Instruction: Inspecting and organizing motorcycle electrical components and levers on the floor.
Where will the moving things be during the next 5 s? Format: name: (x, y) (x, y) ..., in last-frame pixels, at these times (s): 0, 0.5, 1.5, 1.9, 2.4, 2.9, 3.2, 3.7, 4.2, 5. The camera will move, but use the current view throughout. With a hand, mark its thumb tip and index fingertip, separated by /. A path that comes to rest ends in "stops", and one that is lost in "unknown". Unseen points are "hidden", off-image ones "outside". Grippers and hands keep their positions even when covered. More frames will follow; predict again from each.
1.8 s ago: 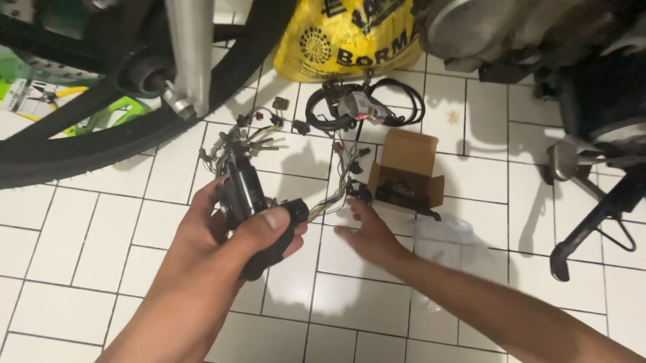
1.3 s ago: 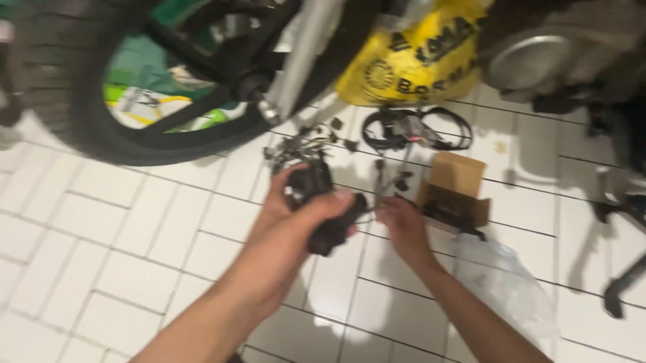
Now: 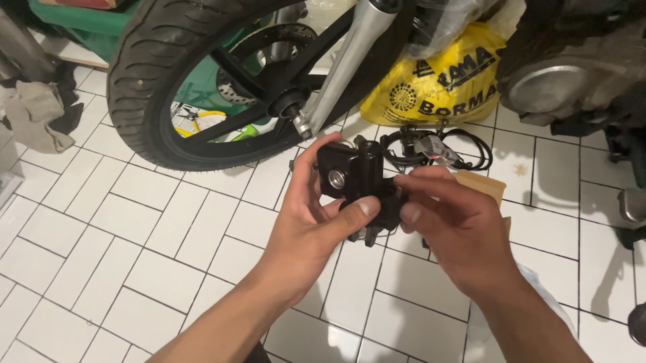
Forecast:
black brake master cylinder: (355, 182) (348, 172) (350, 177) (348, 178) (351, 174) (352, 176) (353, 195) (365, 214) (346, 254) (329, 289)
small black brake light switch: (399, 200) (384, 184) (379, 182) (377, 186) (380, 180) (385, 187) (388, 196) (403, 221) (379, 258) (379, 287)
left hand: (370, 207)/(337, 136) (375, 205)/(334, 130) (384, 190)/(351, 167) (354, 178)/(343, 158) (336, 170)/(339, 148) (345, 174)/(337, 150) (358, 203)/(343, 169) (363, 237)/(346, 183) (337, 258)/(344, 205) (340, 315)/(341, 255)
right hand: (407, 216)/(399, 185) (390, 202)/(385, 176) (380, 196)/(372, 172) (381, 193)/(379, 182) (382, 189)/(388, 183) (392, 198)/(392, 186) (391, 210)/(391, 194) (413, 235)/(409, 224) (370, 276)/(392, 247) (364, 299)/(382, 292)

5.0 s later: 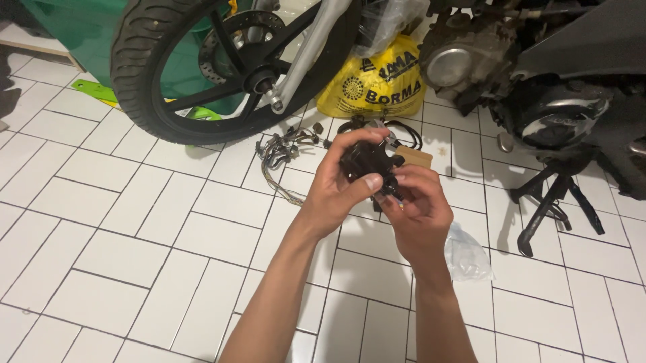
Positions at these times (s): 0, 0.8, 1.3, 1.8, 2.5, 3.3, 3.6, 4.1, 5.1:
black brake master cylinder: (367, 165) (371, 168) (376, 158) (384, 165) (335, 173) (345, 164) (341, 162) (342, 167) (334, 165)
small black brake light switch: (392, 188) (395, 187) (399, 178) (406, 184) (350, 183) (362, 169) (359, 167) (362, 165) (351, 174)
left hand: (378, 181)/(374, 139) (383, 190)/(371, 144) (369, 162)/(363, 131) (379, 170)/(371, 147) (334, 167)/(326, 164) (336, 166)/(342, 165) (339, 159)/(327, 162) (327, 155)/(323, 164) (328, 160)/(323, 143)
right hand: (381, 198)/(398, 180) (384, 200)/(401, 181) (399, 186)/(407, 163) (407, 190)/(411, 176) (354, 189)/(352, 178) (366, 179)/(361, 162) (362, 179)/(358, 164) (365, 169)/(358, 164) (353, 188)/(350, 170)

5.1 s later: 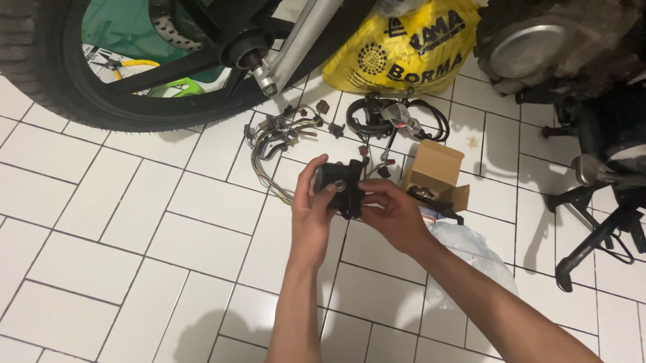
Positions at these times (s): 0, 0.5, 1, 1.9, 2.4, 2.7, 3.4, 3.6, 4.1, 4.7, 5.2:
black brake master cylinder: (340, 186) (337, 192) (348, 182) (348, 185) (349, 184) (356, 187) (353, 177) (353, 174) (361, 179) (365, 187) (368, 194)
small black brake light switch: (361, 194) (362, 192) (365, 198) (364, 201) (366, 200) (368, 199) (371, 196) (378, 193) (389, 182) (397, 177) (401, 189)
left hand: (333, 188)/(326, 157) (334, 205)/(332, 170) (346, 187)/(325, 151) (330, 184)/(322, 155) (354, 194)/(335, 168) (371, 201)/(346, 182) (345, 182)/(328, 154) (335, 181)/(328, 161) (354, 186)/(335, 169) (368, 198)/(355, 169) (376, 209)/(362, 173)
right hand: (362, 214)/(361, 189) (362, 213)/(362, 202) (368, 210)/(367, 192) (366, 212)/(366, 195) (374, 205)/(367, 193) (375, 202)/(370, 190) (381, 202)/(375, 189) (388, 193)/(382, 180) (403, 175)/(393, 171) (387, 203)/(381, 167) (400, 211)/(391, 177)

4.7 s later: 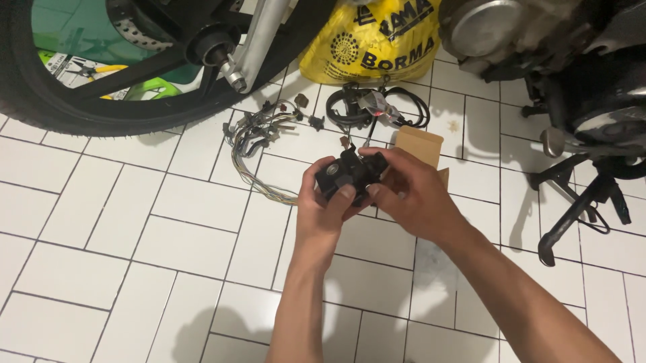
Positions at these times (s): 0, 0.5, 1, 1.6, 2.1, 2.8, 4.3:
black brake master cylinder: (345, 176) (349, 183) (350, 182) (351, 182) (352, 178) (302, 186) (350, 184)
small black brake light switch: (376, 164) (382, 176) (381, 174) (378, 162) (371, 160) (381, 160) (385, 163)
left hand: (349, 187)/(335, 159) (357, 198)/(341, 163) (357, 195)/(340, 162) (349, 178)/(341, 168) (338, 173)/(348, 162) (270, 185)/(320, 164) (357, 179)/(343, 163)
right hand: (368, 191)/(359, 155) (382, 197)/(370, 164) (381, 194)/(371, 165) (381, 179)/(370, 157) (379, 168)/(360, 156) (392, 162)/(372, 151) (392, 176)/(381, 148)

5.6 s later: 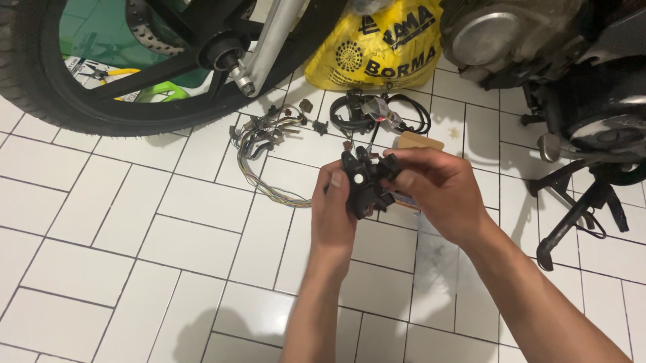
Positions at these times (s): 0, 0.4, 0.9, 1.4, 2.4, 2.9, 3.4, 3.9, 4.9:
black brake master cylinder: (363, 185) (364, 184) (362, 185) (354, 181) (351, 197) (359, 182) (366, 196) (387, 197) (451, 178)
left hand: (335, 168)/(354, 166) (340, 170)/(351, 164) (344, 175)/(348, 165) (368, 186)/(350, 162) (322, 229)/(358, 184) (315, 174)/(350, 147) (334, 185)/(361, 182) (364, 187)/(377, 191) (371, 198)/(375, 196)
right hand: (403, 174)/(392, 158) (396, 184)/(389, 158) (391, 191)/(385, 159) (398, 177)/(396, 158) (364, 237)/(390, 189) (378, 187)/(377, 164) (360, 226)/(364, 170) (377, 207)/(387, 175) (461, 163)/(434, 179)

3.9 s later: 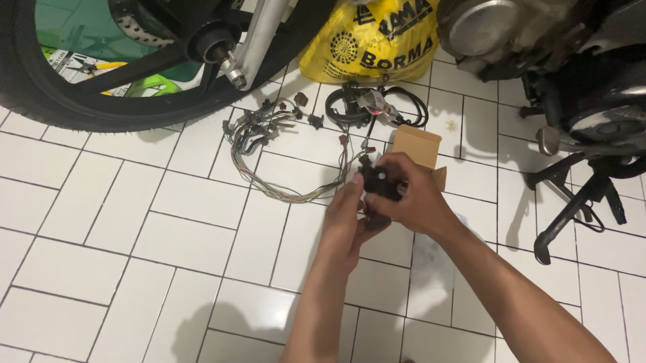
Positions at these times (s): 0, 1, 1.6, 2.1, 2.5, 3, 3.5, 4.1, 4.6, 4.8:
black brake master cylinder: (378, 190) (444, 169) (424, 190) (411, 232) (396, 226) (383, 215) (377, 213) (361, 217) (360, 216) (360, 209)
left hand: (354, 180)/(368, 184) (362, 191)/(367, 189) (416, 234)/(389, 177) (435, 284)/(416, 191) (425, 262)/(396, 184) (407, 242)/(394, 193) (399, 232)/(380, 196) (382, 226)/(364, 210) (375, 232)/(360, 202) (367, 227)/(359, 188)
right hand: (369, 200)/(378, 167) (453, 153)/(427, 170) (452, 184)/(411, 179) (438, 242)/(428, 191) (432, 236)/(417, 184) (400, 233)/(406, 179) (391, 220)/(400, 190) (388, 213)/(376, 201) (379, 215)/(381, 195) (378, 211)/(390, 191)

